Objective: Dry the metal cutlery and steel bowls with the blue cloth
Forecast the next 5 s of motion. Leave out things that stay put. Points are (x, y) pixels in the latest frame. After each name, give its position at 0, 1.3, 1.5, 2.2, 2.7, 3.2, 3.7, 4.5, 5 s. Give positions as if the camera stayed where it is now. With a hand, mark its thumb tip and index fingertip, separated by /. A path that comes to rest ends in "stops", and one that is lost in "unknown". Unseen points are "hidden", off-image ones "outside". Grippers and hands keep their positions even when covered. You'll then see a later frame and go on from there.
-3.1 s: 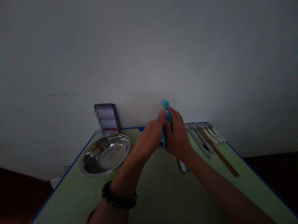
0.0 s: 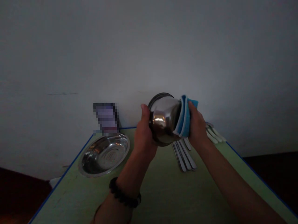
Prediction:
blue cloth: (184, 116) (166, 126) (170, 123) (169, 127) (168, 127) (165, 128) (187, 127) (178, 142) (167, 123)
steel bowl: (165, 119) (160, 115) (167, 112) (153, 112) (149, 111) (148, 108) (164, 126) (167, 135) (157, 124)
left hand: (140, 106)/(162, 108) (146, 109)/(167, 105) (153, 110)/(170, 111) (131, 105)/(149, 98) (126, 109)/(142, 99) (123, 103)/(143, 93) (146, 106)/(159, 107) (156, 112)/(164, 113) (147, 112)/(158, 111)
right hand: (189, 104)/(179, 107) (157, 126)/(179, 96) (161, 122)/(184, 91) (158, 134)/(180, 94) (160, 130)/(170, 104) (159, 131)/(173, 99) (184, 112)/(176, 97) (170, 121)/(160, 112) (158, 132)/(149, 123)

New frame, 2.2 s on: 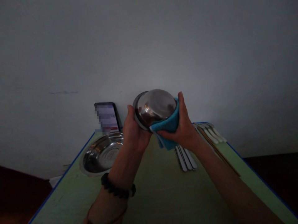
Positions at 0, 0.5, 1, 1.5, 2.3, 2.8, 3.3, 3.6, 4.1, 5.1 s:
blue cloth: (169, 126) (168, 126) (166, 127) (188, 125) (179, 140) (168, 122) (163, 117) (168, 116) (170, 118) (158, 119)
steel bowl: (155, 111) (151, 110) (149, 107) (165, 125) (168, 134) (158, 123) (151, 116) (156, 114) (155, 113) (151, 109)
left hand: (132, 104)/(150, 97) (127, 108)/(143, 98) (125, 101)/(144, 92) (147, 105)/(160, 106) (157, 111)/(165, 112) (148, 111)/(159, 110) (140, 112)/(151, 103) (139, 111)/(150, 103) (138, 108)/(149, 101) (137, 111)/(148, 102)
right hand: (159, 133)/(181, 93) (161, 129)/(171, 104) (160, 130)/(174, 98) (185, 111)/(177, 96) (171, 120)/(162, 111) (159, 131)/(150, 121) (164, 135)/(157, 134) (162, 130)/(167, 103) (159, 133)/(172, 105) (164, 123)/(161, 104)

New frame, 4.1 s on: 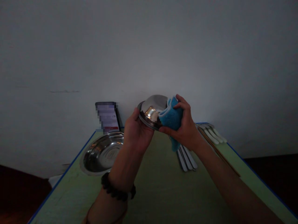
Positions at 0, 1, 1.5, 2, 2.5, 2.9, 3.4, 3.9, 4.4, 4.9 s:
blue cloth: (172, 118) (160, 119) (164, 116) (189, 112) (180, 114) (170, 115) (166, 118) (168, 115) (180, 109) (178, 110)
steel bowl: (156, 113) (152, 109) (146, 106) (164, 118) (161, 116) (161, 127) (159, 125) (152, 115) (174, 116) (161, 115)
left hand: (139, 108)/(151, 101) (139, 111)/(149, 102) (131, 107)/(139, 92) (143, 103)/(150, 106) (143, 103)/(149, 107) (153, 107)/(159, 112) (155, 102)/(161, 120) (131, 105)/(149, 100) (169, 108)/(177, 122) (141, 101)/(159, 103)
right hand: (161, 133)/(174, 105) (166, 123)/(163, 104) (166, 116)/(163, 115) (195, 101)/(180, 100) (182, 106)/(178, 101) (173, 116)/(167, 103) (167, 121)/(162, 104) (170, 116)/(175, 100) (171, 116)/(179, 97) (181, 108)/(182, 95)

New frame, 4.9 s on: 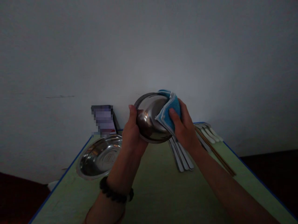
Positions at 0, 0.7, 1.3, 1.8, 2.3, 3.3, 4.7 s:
steel bowl: (153, 118) (149, 113) (149, 114) (158, 109) (151, 118) (155, 119) (160, 114)
left hand: (134, 104)/(152, 105) (131, 107)/(146, 100) (131, 111)/(147, 102) (154, 108)/(162, 119) (132, 105)/(148, 106) unknown
right hand: (173, 110)/(174, 97) (162, 122)/(176, 98) (163, 121)/(175, 100) (156, 126)/(171, 98) (170, 114)/(172, 99) (169, 112)/(169, 101) unknown

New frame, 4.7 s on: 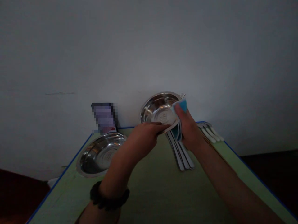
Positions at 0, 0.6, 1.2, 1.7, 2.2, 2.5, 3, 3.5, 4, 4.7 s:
blue cloth: hidden (185, 115) (182, 119) (174, 107) (155, 111) (168, 107) (154, 119) (162, 112) (220, 117) (256, 128)
steel bowl: (162, 113) (165, 111) (160, 118) (158, 116) (155, 112) (160, 118) (157, 114) (150, 109) (174, 147) (226, 184)
left hand: (161, 132)/(175, 127) (154, 125)/(142, 94) (147, 114)/(148, 110) unknown

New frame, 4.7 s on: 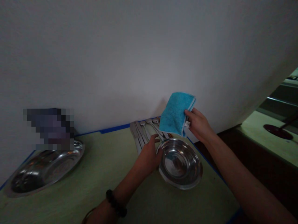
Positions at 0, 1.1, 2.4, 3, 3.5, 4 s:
blue cloth: (176, 114) (108, 142) (86, 156) (88, 164) (88, 167) (98, 153)
steel bowl: (179, 162) (187, 162) stops
steel bowl: (47, 167) (47, 167) (75, 170) (74, 173) (75, 174) (87, 160)
left hand: (163, 147)/(160, 135) (2, 175)/outside (54, 170)/(51, 161) (47, 181)/(43, 158) (35, 179)/(51, 163) (63, 160)/(71, 150)
right hand: (184, 110)/(182, 108) (112, 144)/(117, 135) (93, 157)/(90, 156) (98, 161)/(108, 143) (96, 157)/(99, 151) (106, 145)/(106, 144)

